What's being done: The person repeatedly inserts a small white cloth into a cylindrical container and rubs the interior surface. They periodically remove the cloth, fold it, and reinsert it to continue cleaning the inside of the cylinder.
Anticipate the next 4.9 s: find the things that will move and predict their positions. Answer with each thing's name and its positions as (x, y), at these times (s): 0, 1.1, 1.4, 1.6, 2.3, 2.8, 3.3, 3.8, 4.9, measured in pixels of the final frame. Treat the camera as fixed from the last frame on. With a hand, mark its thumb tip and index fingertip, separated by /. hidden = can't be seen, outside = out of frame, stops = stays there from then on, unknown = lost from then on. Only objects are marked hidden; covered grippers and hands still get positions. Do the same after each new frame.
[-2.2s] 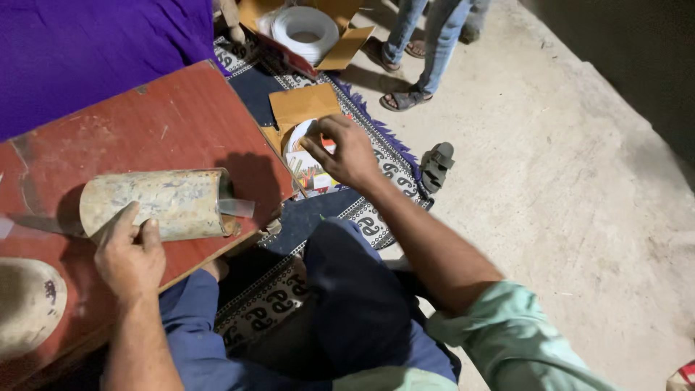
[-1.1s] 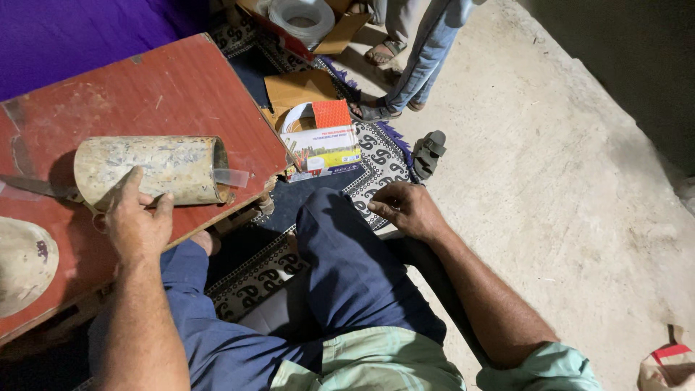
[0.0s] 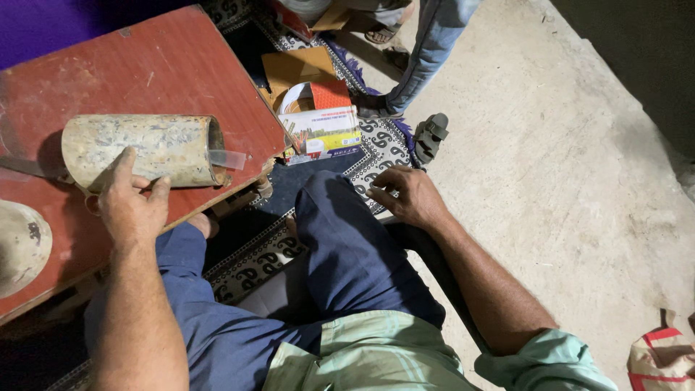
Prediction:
left hand: (169, 181)/(130, 143) (170, 183)/(133, 147) (167, 187)/(128, 152) (167, 185)/(127, 150) (168, 182)/(128, 149) (167, 184)/(130, 151) (164, 190)/(124, 156) (164, 191)/(126, 158) (167, 184)/(128, 152)

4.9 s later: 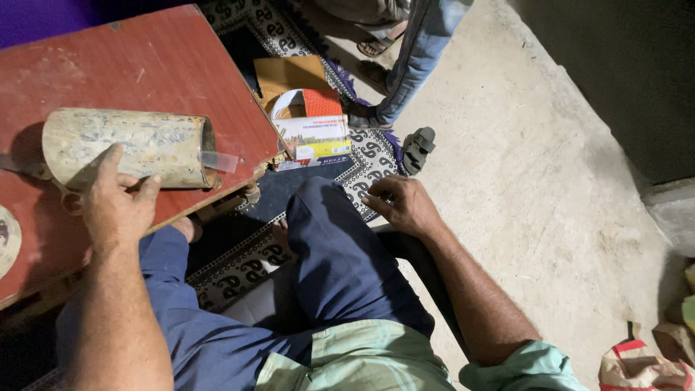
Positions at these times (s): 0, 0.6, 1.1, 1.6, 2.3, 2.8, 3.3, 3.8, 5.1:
worn metal cylinder: (129, 149) (131, 147) (132, 147) (132, 147) (131, 154) (115, 164) (112, 163) (114, 166) (120, 168)
left hand: (157, 182)/(117, 146) (159, 179)/(119, 143) (151, 172)/(106, 138) (143, 168)/(100, 143) (17, 167)/(20, 179) (51, 162)/(40, 164) (45, 162)/(38, 164) (49, 168)/(45, 167) (53, 172)/(44, 175)
right hand: (365, 201)/(371, 194) (366, 198)/(374, 192) (382, 166)/(362, 137) unknown

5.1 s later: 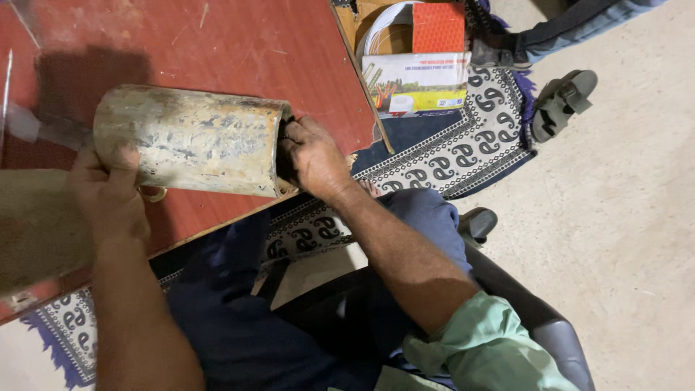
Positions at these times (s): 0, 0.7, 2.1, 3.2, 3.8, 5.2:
worn metal cylinder: (193, 141) (188, 140) (187, 146) (194, 151) (194, 147) (181, 148)
left hand: (127, 148)/(123, 146) (130, 147)/(126, 156) (106, 134)/(126, 132) (148, 118)/(161, 122) (140, 126)/(153, 131) (134, 128)/(143, 137)
right hand: (292, 163)/(284, 148) (279, 157)/(276, 146) (278, 149)/(286, 145) (278, 160)/(281, 156) (289, 157)/(287, 147) (277, 164)/(277, 152)

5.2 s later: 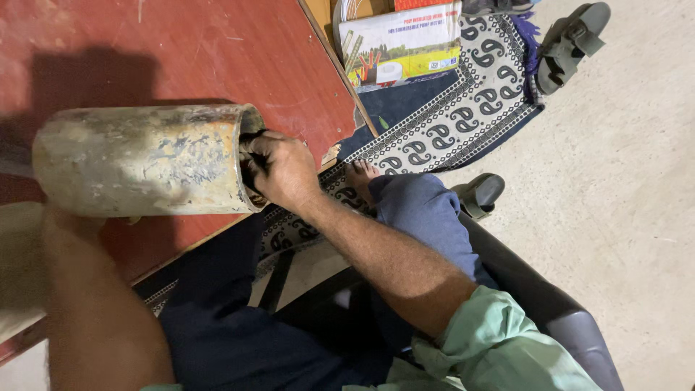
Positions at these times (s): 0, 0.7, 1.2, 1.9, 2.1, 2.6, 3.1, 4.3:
left hand: (97, 145)/(109, 152) (30, 152)/(51, 157) (59, 199)/(40, 195) (113, 200)/(110, 199) (113, 199)/(101, 196) (117, 193)/(101, 189) (118, 195)/(100, 188) (50, 196)/(36, 190)
right hand: (253, 164)/(251, 151) (263, 142)/(258, 136) (314, 177)/(315, 174) (308, 177)/(310, 174) (304, 179)/(307, 174) (301, 180)/(305, 175) (298, 179)/(304, 174) (313, 160)/(312, 165)

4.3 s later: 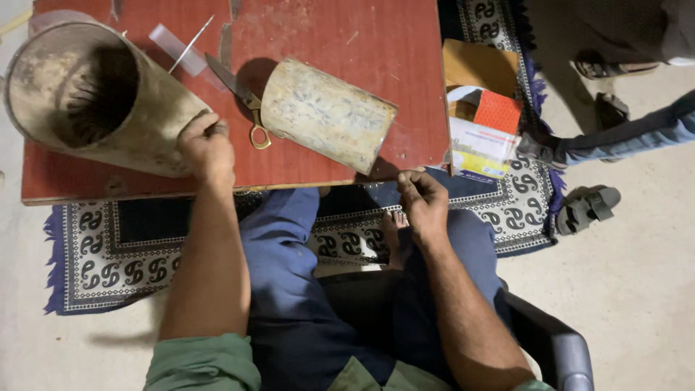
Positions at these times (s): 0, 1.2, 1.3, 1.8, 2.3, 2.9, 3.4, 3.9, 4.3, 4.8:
translucent white plastic strip: (179, 50) (214, 83) (214, 87) (235, 116) (233, 112) (336, 224) (352, 218) (354, 219) (350, 221) (366, 235)
left hand: (224, 112)/(220, 104) (239, 93)/(237, 95) (244, 113)/(242, 114) (244, 147)/(232, 129) (238, 107)/(237, 99) (344, 210)/(347, 204) (351, 207)/(354, 191) (357, 215)/(362, 207) (359, 215)/(361, 203) (365, 213)/(368, 205)
right hand: (402, 178)/(399, 181) (392, 177)/(390, 178) (393, 175)/(390, 176) (385, 182)/(382, 180) (383, 183)/(383, 183) (367, 223)/(360, 216) (368, 219)/(367, 204) (370, 221)/(363, 213) (372, 212)/(365, 207) (375, 211)/(369, 206)

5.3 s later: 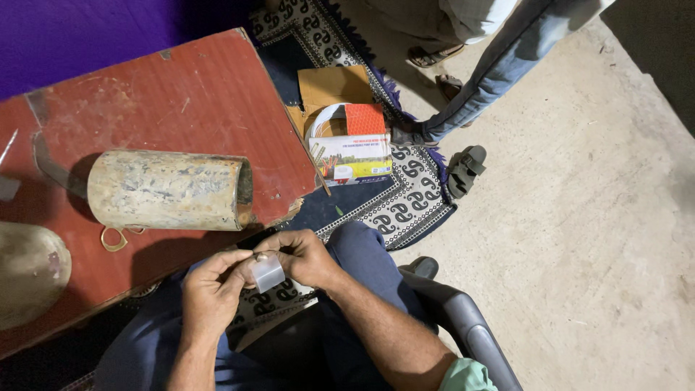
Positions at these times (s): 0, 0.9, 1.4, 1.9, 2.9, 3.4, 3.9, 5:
translucent white plastic strip: (267, 273) (267, 294) (246, 298) (266, 290) (250, 256) (215, 244) (277, 249) (279, 269)
left hand: (252, 263)/(252, 256) (246, 265)/(239, 266) (254, 266)/(258, 273) (259, 273)/(261, 273) (232, 256)/(233, 252) (208, 254)/(203, 248) (271, 277)/(267, 269) (257, 267)/(256, 255)
right hand: (263, 257)/(258, 253) (264, 268)/(265, 261) (264, 273)/(253, 263) (268, 270)/(262, 268) (271, 269)/(265, 252) (287, 229)/(287, 228) (276, 245)/(275, 238) (274, 260)/(268, 248)

